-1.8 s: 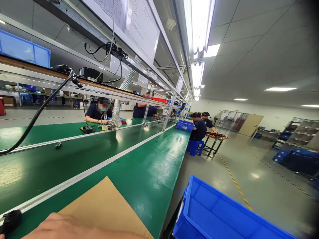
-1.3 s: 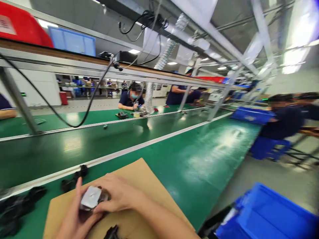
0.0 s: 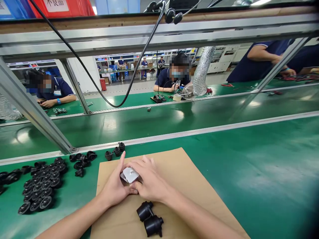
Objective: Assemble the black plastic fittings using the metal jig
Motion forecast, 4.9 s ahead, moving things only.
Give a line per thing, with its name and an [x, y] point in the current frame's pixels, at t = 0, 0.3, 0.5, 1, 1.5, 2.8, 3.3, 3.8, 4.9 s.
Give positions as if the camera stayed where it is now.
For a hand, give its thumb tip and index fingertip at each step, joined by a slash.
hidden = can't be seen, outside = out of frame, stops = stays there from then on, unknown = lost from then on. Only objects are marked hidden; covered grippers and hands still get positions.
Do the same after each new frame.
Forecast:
square metal press block: [130, 175] [129, 172] [133, 165] [149, 158] [148, 159] hidden hidden [151, 155] [151, 156]
slotted metal jig base: [127, 181] [125, 179] [129, 179] [129, 177] [129, 177] [135, 177] [136, 177] [134, 177] [133, 174]
black plastic fitting: hidden hidden [127, 173] [136, 199] [143, 194] stops
black plastic fitting: [109, 156] [109, 156] [109, 156] [109, 156] [106, 158] [141, 164] [137, 172] [136, 172] [134, 168]
left hand: [137, 188]/[123, 152] [133, 182]/[119, 154] [134, 181]/[122, 154] [138, 212]/[144, 194] [107, 159]/[103, 147] [129, 181]/[126, 158] [129, 182]/[127, 159] [130, 180]/[127, 158] [128, 175]/[125, 157]
right hand: [137, 184]/[126, 172] [130, 182]/[123, 168] [131, 175]/[129, 154] [147, 162]/[144, 152] [145, 161]/[142, 153] [145, 156]/[139, 158] [135, 162]/[143, 166] [133, 168]/[141, 170] [146, 161]/[143, 151]

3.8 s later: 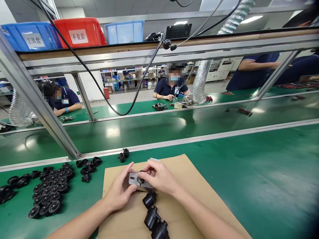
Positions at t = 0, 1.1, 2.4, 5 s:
square metal press block: [156, 161] [155, 161] [139, 173] hidden
black plastic fitting: [142, 177] [135, 180] stops
right hand: [139, 173]/[146, 175] [151, 166]/[148, 157] [147, 175]/[134, 167] unknown

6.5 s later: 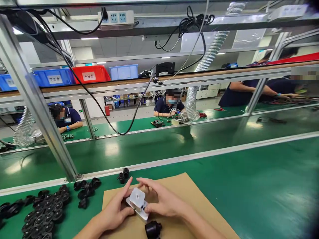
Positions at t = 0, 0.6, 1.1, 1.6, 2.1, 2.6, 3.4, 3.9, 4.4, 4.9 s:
square metal press block: [137, 198] [132, 193] [137, 204] [134, 201] [137, 191] [154, 185] [153, 190] hidden hidden hidden
slotted metal jig base: [138, 208] [128, 201] [130, 204] [131, 207] [129, 203] [136, 204] [136, 204] [136, 205] [141, 204] [138, 203]
black plastic fitting: hidden hidden hidden hidden [129, 198] [141, 231] [137, 238] stops
black plastic fitting: [122, 178] [122, 178] [122, 178] [122, 178] [122, 178] [122, 178] [123, 184] [140, 193] [143, 194] [139, 195]
left hand: [135, 214]/[131, 178] [136, 207]/[123, 174] [139, 213]/[126, 175] [146, 219]/[125, 176] [138, 204]/[126, 178] outside/[145, 216] [123, 185]/[119, 171] [133, 212]/[132, 182] [135, 208]/[131, 181] [133, 203]/[129, 179]
right hand: [147, 215]/[136, 181] [136, 205]/[132, 191] [143, 221]/[128, 201] [144, 217]/[130, 197] [138, 202]/[133, 178] [154, 190]/[150, 172] [145, 188]/[140, 183] [143, 188]/[141, 190] [144, 189]/[141, 190] [142, 194]/[137, 184]

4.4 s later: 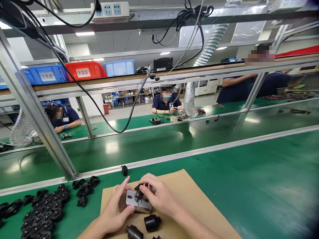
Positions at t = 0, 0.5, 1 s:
left hand: [133, 206]/[129, 179] [130, 200]/[127, 177] [130, 198]/[127, 177]
right hand: [141, 186]/[139, 188] [139, 192]/[135, 182] [143, 192]/[137, 178]

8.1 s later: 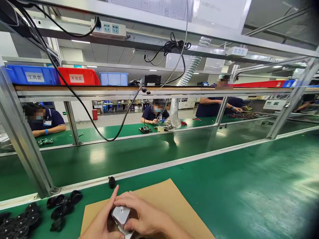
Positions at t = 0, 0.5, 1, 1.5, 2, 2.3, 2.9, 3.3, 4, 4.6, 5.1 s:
square metal press block: [121, 214] [119, 210] [120, 218] [119, 215] [134, 193] [138, 195] [141, 189] stops
slotted metal jig base: [125, 228] [119, 217] [123, 236] [117, 224] [122, 219] [123, 217] [120, 219] stops
black plastic fitting: hidden hidden hidden hidden [120, 213] [120, 228] outside stops
black plastic fitting: [112, 182] [112, 182] [112, 182] [112, 182] [112, 182] [112, 182] [111, 184] [112, 194] [127, 204] [124, 209] [121, 206]
left hand: outside/[117, 187] [125, 226]/[110, 184] outside/[113, 186] [127, 230]/[112, 186] [120, 217]/[115, 190] [115, 237]/[123, 226] [108, 190]/[102, 174] [114, 197]/[108, 176] [115, 227]/[113, 192] [116, 222]/[113, 193] [115, 215]/[113, 193]
right hand: [127, 233]/[114, 205] [122, 228]/[116, 206] [127, 237]/[112, 217] [126, 227]/[113, 212] [132, 203]/[128, 183] [137, 201]/[133, 188] [125, 216]/[124, 213] [126, 205]/[124, 193] [127, 201]/[127, 200] [123, 210]/[124, 205] [123, 211]/[120, 199]

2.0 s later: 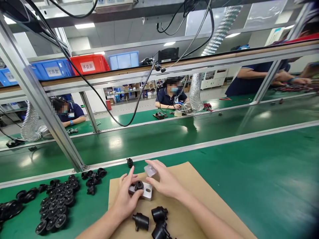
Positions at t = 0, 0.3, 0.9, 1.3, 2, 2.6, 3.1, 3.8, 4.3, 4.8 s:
square metal press block: [151, 171] [155, 173] [158, 168] [158, 168] [158, 168] [158, 168] [158, 168] [158, 168] [160, 172] [140, 178]
black plastic fitting: [139, 186] [140, 197] [147, 208] stops
black plastic fitting: [130, 163] [130, 163] [130, 164] [131, 172] [145, 180] [142, 183] [140, 181] [140, 185] [140, 185] hidden
left hand: [139, 189]/[133, 168] [136, 202]/[143, 195] [128, 168]/[121, 155] [133, 174]/[126, 157] [136, 196]/[132, 170] [137, 192]/[132, 170] [135, 187]/[132, 170] [136, 192]/[133, 171] [125, 187]/[132, 174] [122, 179]/[127, 169]
right hand: [149, 179]/[145, 163] [154, 178]/[150, 168] [144, 188]/[143, 187] [144, 180]/[141, 171] [145, 177]/[145, 177] [142, 184]/[143, 180] [142, 185]/[138, 175] [159, 172]/[155, 161] [161, 177]/[156, 165] [140, 185]/[137, 172]

